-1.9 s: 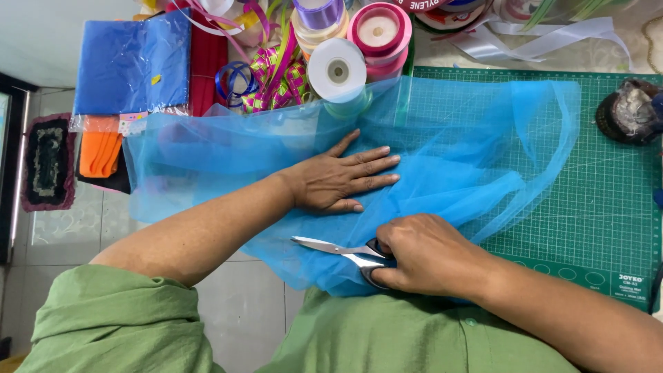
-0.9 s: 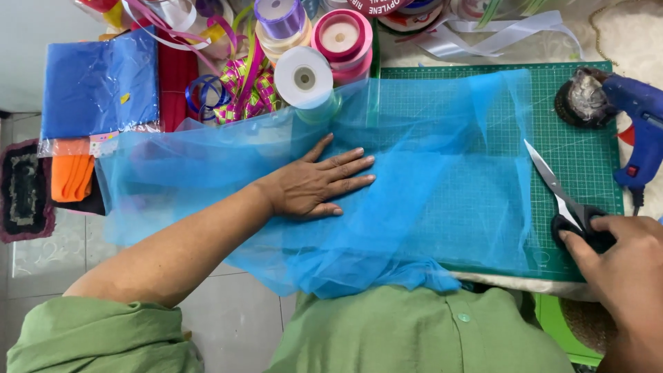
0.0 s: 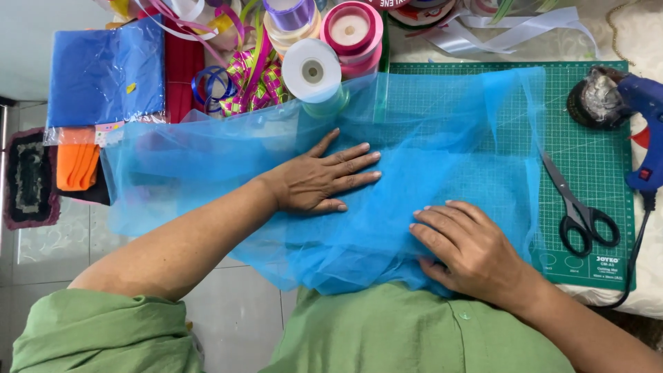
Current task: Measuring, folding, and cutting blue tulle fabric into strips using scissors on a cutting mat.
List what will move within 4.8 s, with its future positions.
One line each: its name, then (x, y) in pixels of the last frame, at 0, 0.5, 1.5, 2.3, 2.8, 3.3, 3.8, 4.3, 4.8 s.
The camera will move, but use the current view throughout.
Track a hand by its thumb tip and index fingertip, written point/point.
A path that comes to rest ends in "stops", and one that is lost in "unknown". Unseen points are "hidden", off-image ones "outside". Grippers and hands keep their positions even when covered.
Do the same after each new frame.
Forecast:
sheer blue tulle fabric: (363, 197) (363, 197) (363, 197) (344, 192) (338, 196) (334, 249) (393, 204) (405, 197) (396, 191)
left hand: (348, 212)/(380, 175) (350, 212)/(381, 176) (93, 257)/(112, 244) (123, 225)/(93, 222) outside outside outside outside outside
right hand: (414, 253)/(409, 226) (438, 260)/(423, 240) (431, 254)/(419, 241) (432, 255)/(419, 239) (543, 290)/(512, 257) (636, 303)/(629, 283) (614, 301)/(607, 280) (620, 295)/(608, 275) (619, 295)/(607, 274)

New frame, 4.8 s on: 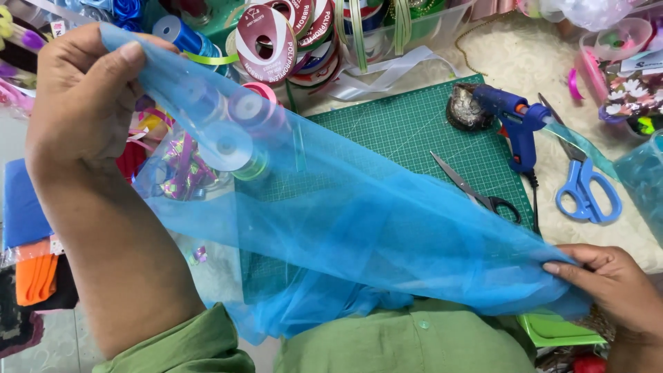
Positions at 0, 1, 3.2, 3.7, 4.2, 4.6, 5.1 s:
sheer blue tulle fabric: (347, 223) (339, 228) (334, 238) (335, 234) (334, 229) (337, 224) (334, 229)
black-handled scissors: (474, 195) (474, 195) (528, 296) (472, 282) (472, 260) (456, 268) (467, 259)
right hand: (548, 268)/(536, 251) (519, 298)/(521, 286) (513, 273)/(536, 267) (479, 255)/(493, 256) (487, 234)/(498, 234) (480, 245)/(492, 248) (479, 252)/(493, 246)

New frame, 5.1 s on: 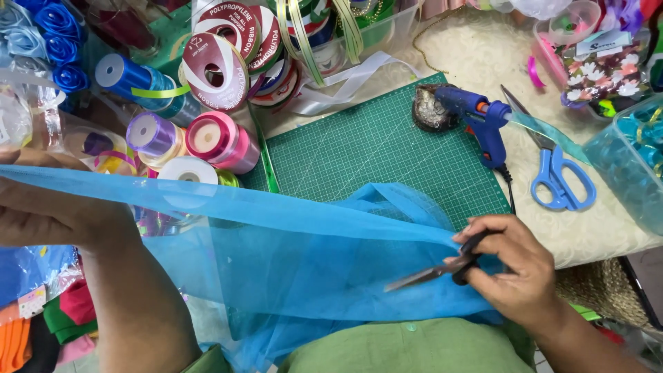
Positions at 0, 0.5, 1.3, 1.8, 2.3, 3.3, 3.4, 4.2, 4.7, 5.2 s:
sheer blue tulle fabric: (300, 259) (296, 262) (297, 255) (296, 257) (299, 260) (295, 259) (295, 259) (289, 257) (281, 258) (282, 264)
black-handled scissors: (443, 269) (481, 222) (482, 218) (472, 233) (497, 244) (450, 224) (444, 223) (404, 211) (403, 232) (401, 247)
left hand: outside/(69, 187) outside/(44, 167) outside/(35, 159) outside/(43, 164) outside/(71, 190) outside/(35, 177) outside/(30, 174) outside/(16, 159) stops
right hand: (455, 259)/(468, 252) (507, 257)/(542, 210) (512, 252)/(554, 206) (512, 268)/(532, 217) (522, 289)/(545, 251) (491, 266)/(507, 231) (482, 263)/(500, 230) (443, 240)/(456, 212) (426, 264)/(414, 248) (420, 280)/(409, 264)

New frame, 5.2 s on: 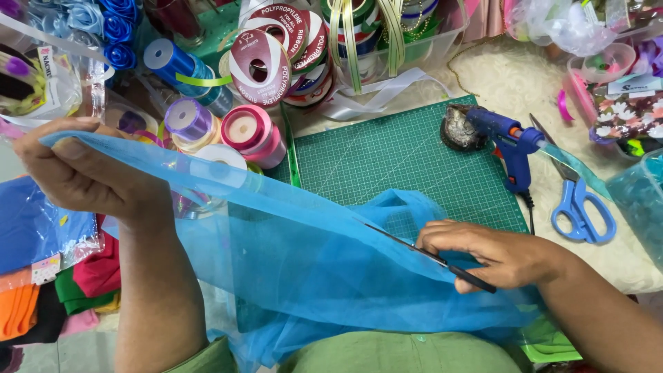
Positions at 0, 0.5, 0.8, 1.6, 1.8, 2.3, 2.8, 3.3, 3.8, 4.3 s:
sheer blue tulle fabric: (316, 259) (317, 258) (315, 259) (311, 259) (308, 260) (306, 265) (305, 265) (304, 265) (300, 271) (303, 271)
black-handled scissors: (433, 257) (431, 255) (427, 255) (416, 250) (415, 247) (414, 249) (407, 252) (400, 249) (389, 245) (377, 242)
left hand: (61, 143)/(92, 129) (51, 143)/(84, 127) (55, 142)/(87, 127) (40, 143)/(73, 123) (16, 147)/(51, 125) (15, 158)/(50, 137) (10, 161)/(45, 138) (7, 162)/(36, 135) outside/(26, 141) outside/(23, 144)
right hand: (454, 290)/(436, 274) (455, 286)/(445, 271) (452, 286)/(449, 271) (442, 284)/(434, 266) (440, 279)/(439, 264) (443, 282)/(437, 264) (437, 287)/(437, 266) (430, 284)/(440, 262) (421, 278)/(431, 257) (418, 278)/(411, 263)

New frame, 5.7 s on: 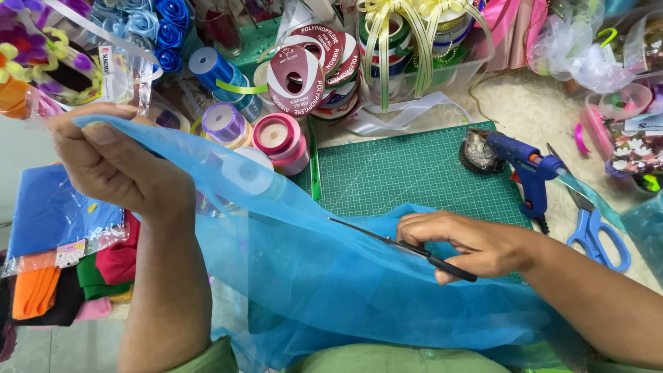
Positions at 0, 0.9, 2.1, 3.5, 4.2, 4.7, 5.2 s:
black-handled scissors: (398, 245) (383, 240) (387, 240) (387, 236) (404, 233) (379, 226) (385, 218)
left hand: (89, 131)/(119, 117) (89, 138)/(120, 127) (106, 124)/(139, 114) (124, 120)/(158, 113) (139, 111)/(176, 103) (156, 111)/(195, 112) (148, 117)/(189, 115)
right hand: (435, 277)/(431, 260) (424, 272)/(418, 256) (426, 271)/(425, 250) (432, 269)/(424, 250) (446, 265)/(434, 257) (413, 266)/(408, 252) (427, 257)/(403, 256)

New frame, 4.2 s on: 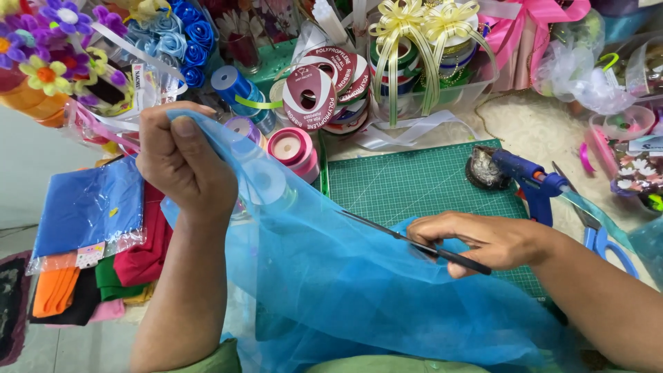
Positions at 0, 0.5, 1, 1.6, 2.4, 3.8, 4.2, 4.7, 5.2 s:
sheer blue tulle fabric: (342, 275) (342, 278) (336, 271) (335, 276) (333, 282) (339, 284) (339, 285) (338, 285) (338, 290)
black-handled scissors: (409, 240) (386, 232) (392, 224) (390, 229) (382, 218) (381, 216) stops
left hand: (175, 122)/(205, 116) (189, 123)/(221, 124) (181, 128)/(216, 127) (186, 123)/(220, 125) (209, 125)/(242, 129) (248, 135)/(274, 136) (270, 147)/(289, 147) (269, 149)/(289, 151) (288, 158)/(303, 163)
right hand: (449, 271)/(438, 265) (417, 270)/(413, 260) (430, 260)/(409, 262) (422, 268)/(424, 260) (415, 258)/(405, 254) (411, 258)/(412, 251) (412, 251)/(402, 246) (414, 255)/(414, 247) (417, 250)/(408, 246)

